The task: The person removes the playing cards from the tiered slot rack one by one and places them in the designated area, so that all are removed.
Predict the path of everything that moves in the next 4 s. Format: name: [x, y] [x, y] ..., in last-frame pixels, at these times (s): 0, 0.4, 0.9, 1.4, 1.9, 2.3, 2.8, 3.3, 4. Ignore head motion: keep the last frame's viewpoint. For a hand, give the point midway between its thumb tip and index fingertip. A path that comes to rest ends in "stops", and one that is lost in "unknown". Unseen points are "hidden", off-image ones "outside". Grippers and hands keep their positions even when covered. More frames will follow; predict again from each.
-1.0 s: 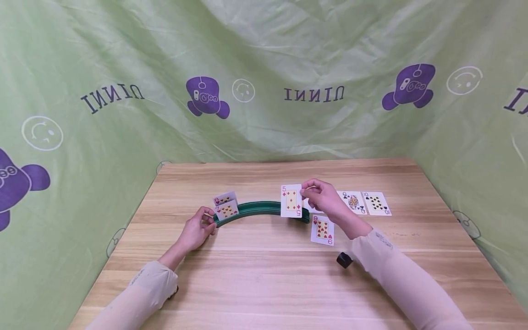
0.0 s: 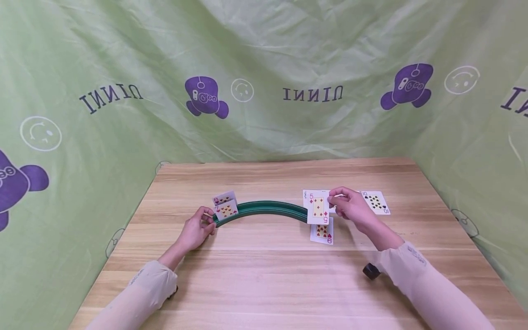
five of diamonds playing card: [318, 207] [327, 210] [337, 216] [343, 223] [343, 228] [342, 228] [345, 230] stops
right hand: [330, 198] [339, 202] [349, 206] [354, 213] [353, 218] [352, 216] [358, 216] [349, 210] [331, 206]

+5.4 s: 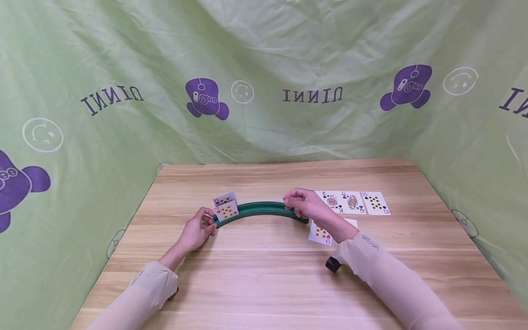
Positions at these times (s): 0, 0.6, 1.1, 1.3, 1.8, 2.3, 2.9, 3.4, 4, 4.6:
seven of hearts playing card: [227, 210] [227, 210] [227, 210] [227, 210] [227, 210] [227, 210] [227, 211] [228, 211] [232, 211] [241, 215]
right hand: [285, 202] [269, 202] [258, 201] [254, 202] [247, 203] [239, 204] [235, 206] [235, 205] [239, 203] [245, 204]

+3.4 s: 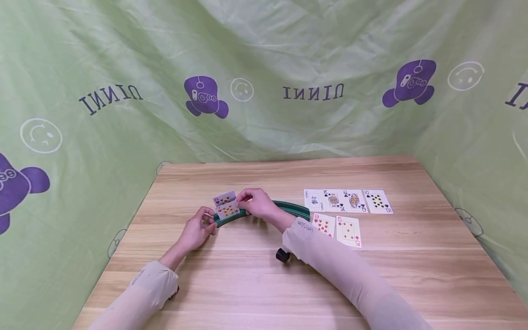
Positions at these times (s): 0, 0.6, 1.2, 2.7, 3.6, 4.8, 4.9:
seven of hearts playing card: [229, 210] [232, 210] [241, 214] [270, 208] [294, 206] [326, 205] [329, 206]
right hand: [235, 205] [239, 202] [246, 204] [276, 198] [302, 196] [337, 196] [340, 196]

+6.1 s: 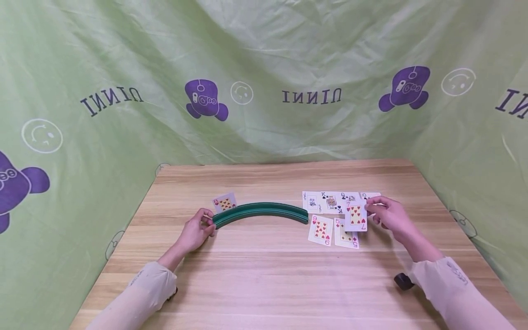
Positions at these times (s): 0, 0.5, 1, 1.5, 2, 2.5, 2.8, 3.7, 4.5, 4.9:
seven of hearts playing card: [356, 215] [366, 220] [370, 229] [370, 231] stops
right hand: [368, 206] [377, 211] [380, 219] [382, 220] [373, 212] [355, 206] [347, 202] [319, 195] [285, 194] [272, 193]

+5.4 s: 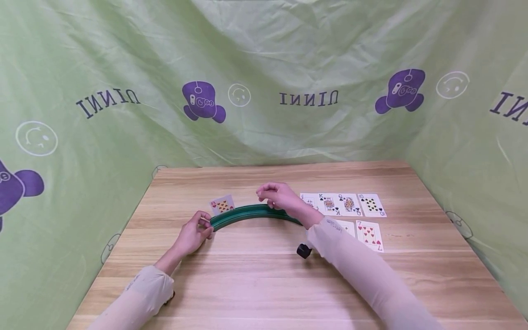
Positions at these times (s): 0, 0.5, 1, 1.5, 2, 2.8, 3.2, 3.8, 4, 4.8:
ten of hearts playing card: [223, 205] [223, 205] [223, 205] [223, 205] [224, 205] [235, 204] [243, 205] [263, 205] [267, 204] [294, 203]
right hand: [257, 195] [244, 197] [236, 196] [230, 198] [230, 198] [238, 194] [245, 193] [265, 192] [270, 192] [299, 190]

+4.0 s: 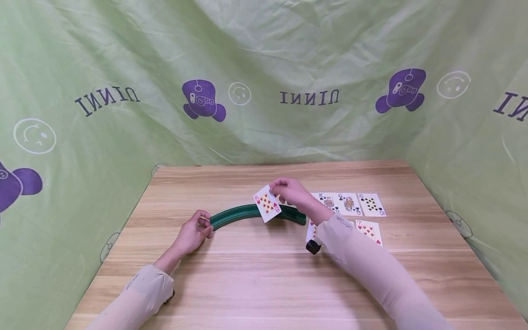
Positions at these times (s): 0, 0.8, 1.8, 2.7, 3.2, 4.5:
ten of hearts playing card: [267, 204] [294, 202] [333, 205] [370, 214] [382, 218] [392, 232]
right hand: [270, 191] [299, 190] [340, 192] [379, 203] [392, 207] [403, 222]

